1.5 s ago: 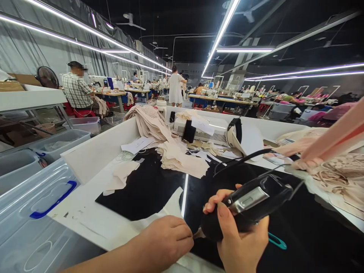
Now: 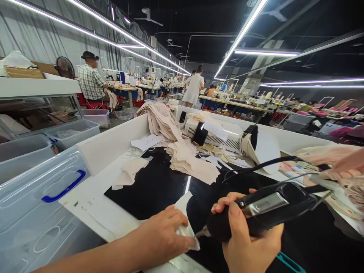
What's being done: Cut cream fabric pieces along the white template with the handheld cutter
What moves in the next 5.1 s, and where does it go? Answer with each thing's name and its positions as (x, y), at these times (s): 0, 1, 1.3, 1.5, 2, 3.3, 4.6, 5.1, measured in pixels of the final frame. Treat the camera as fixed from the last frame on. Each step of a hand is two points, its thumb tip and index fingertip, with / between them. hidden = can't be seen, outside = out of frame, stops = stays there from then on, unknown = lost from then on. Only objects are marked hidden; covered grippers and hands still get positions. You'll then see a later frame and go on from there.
black handheld electric cutter: (260, 209) (286, 219) (294, 220) (292, 218) (272, 206) (275, 211) (256, 197) (245, 189)
cream fabric piece: (182, 224) (186, 248) (186, 248) (186, 250) (183, 248) (175, 246) stops
left hand: (189, 241)/(194, 246) (190, 250)/(192, 249) (181, 246)/(188, 243) (180, 246)/(187, 243) (181, 248)/(188, 244) (175, 225)/(183, 224) (176, 254)/(187, 236) (177, 252)/(187, 235)
right hand: (229, 197)/(252, 194) (225, 206)/(246, 203) (224, 206)/(245, 207) (224, 203)/(246, 204) (219, 196)/(237, 196) (216, 199)/(238, 202) (216, 189)/(234, 194) (213, 184)/(230, 188)

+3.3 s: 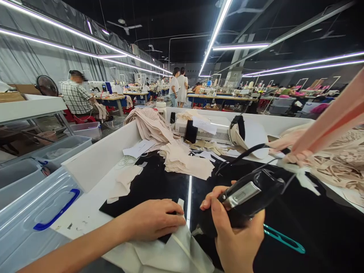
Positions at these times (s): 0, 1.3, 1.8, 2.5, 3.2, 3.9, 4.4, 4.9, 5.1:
black handheld electric cutter: (243, 198) (226, 188) (218, 181) (260, 177) (354, 183) stops
cream fabric piece: (177, 250) (180, 251) (178, 250) (178, 241) outside (183, 224) (181, 178) (186, 161) (186, 162)
left hand: (178, 229)/(185, 226) (182, 259)/(191, 237) (183, 256)/(191, 236) (182, 218)/(187, 218) (214, 235)/(215, 246) unknown
right hand: (210, 195)/(230, 193) (209, 185)/(225, 187) (205, 180)/(222, 181) (224, 179)/(237, 171) unknown

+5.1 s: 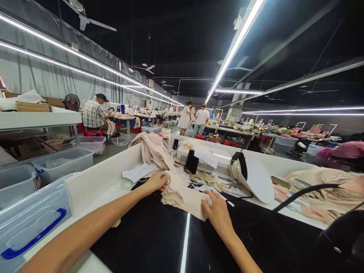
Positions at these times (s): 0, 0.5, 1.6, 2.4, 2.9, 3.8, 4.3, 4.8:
cream fabric piece: (118, 206) (119, 206) (120, 203) (133, 209) (139, 218) (132, 212) (128, 232) (137, 224)
left hand: (172, 182)/(169, 180) (125, 192)/(119, 193) (131, 185)/(134, 186) (139, 193)/(148, 193) (139, 199)/(150, 198) (141, 194)/(139, 197) (149, 192)/(143, 200) (150, 198)/(142, 206)
right hand: (200, 198)/(202, 193) (186, 214)/(181, 209) (165, 252)/(156, 253) (161, 228)/(160, 218) (151, 203)/(149, 203) (146, 190)/(141, 190) (139, 217)/(137, 216) (131, 239)/(136, 238)

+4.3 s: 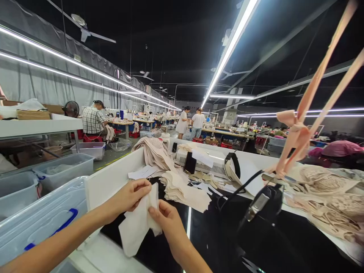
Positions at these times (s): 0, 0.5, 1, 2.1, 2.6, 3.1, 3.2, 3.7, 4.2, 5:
black handheld electric cutter: (262, 209) (262, 209) (262, 209) (262, 209) (262, 209) (284, 219) (289, 221) (239, 203) (238, 204) (237, 206)
cream fabric piece: (140, 220) (147, 213) (142, 231) (162, 255) (168, 259) (170, 261) (171, 260) (163, 260) (161, 261) (158, 261)
left hand: (156, 187)/(149, 195) (157, 191)/(150, 199) (158, 202)/(148, 210) (176, 227)/(173, 231) (189, 272)/outside outside outside outside (207, 272)/outside outside/(207, 269)
right hand: (149, 207)/(146, 209) (144, 223)/(146, 226) (141, 250)/(149, 256) unknown

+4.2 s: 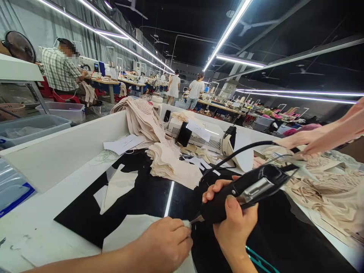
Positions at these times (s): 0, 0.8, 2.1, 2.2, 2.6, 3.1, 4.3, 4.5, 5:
black handheld electric cutter: (246, 193) (243, 193) (244, 194) (243, 194) (239, 192) (235, 191) (284, 237) (283, 236) (280, 238)
cream fabric piece: (141, 235) (138, 236) (137, 235) (137, 235) (137, 235) (137, 235) (139, 221) stops
left hand: (188, 244)/(189, 245) (189, 247)/(189, 240) (188, 248)/(187, 237) (188, 248)/(187, 238) (190, 247)/(188, 238) (188, 245)/(186, 237) (190, 269)/(191, 265) (190, 269)/(191, 267) (190, 272)/(192, 269)
right hand: (224, 189)/(233, 180) (222, 191)/(233, 182) (222, 191)/(233, 182) (221, 189)/(233, 182) (218, 188)/(231, 180) (214, 189)/(226, 180) (251, 232)/(260, 214) (251, 232)/(259, 214) (252, 236)/(257, 216)

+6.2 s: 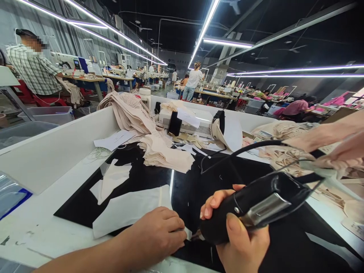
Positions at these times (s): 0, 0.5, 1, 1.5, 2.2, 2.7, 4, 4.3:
black handheld electric cutter: (256, 206) (258, 207) (262, 209) (262, 208) (247, 200) (259, 206) (252, 197) (249, 196)
left hand: (185, 242)/(186, 240) (173, 232)/(177, 236) (176, 235)/(178, 237) (177, 235)/(179, 235) (181, 236)/(185, 238) (178, 236)/(181, 237) (177, 235)/(179, 237) (176, 234)/(179, 234)
right hand: (227, 209)/(234, 190) (230, 211)/(236, 191) (234, 211)/(240, 191) (233, 210)/(240, 190) (219, 200)/(229, 183) (228, 203)/(237, 185) (223, 194)/(239, 182) (221, 193)/(236, 182)

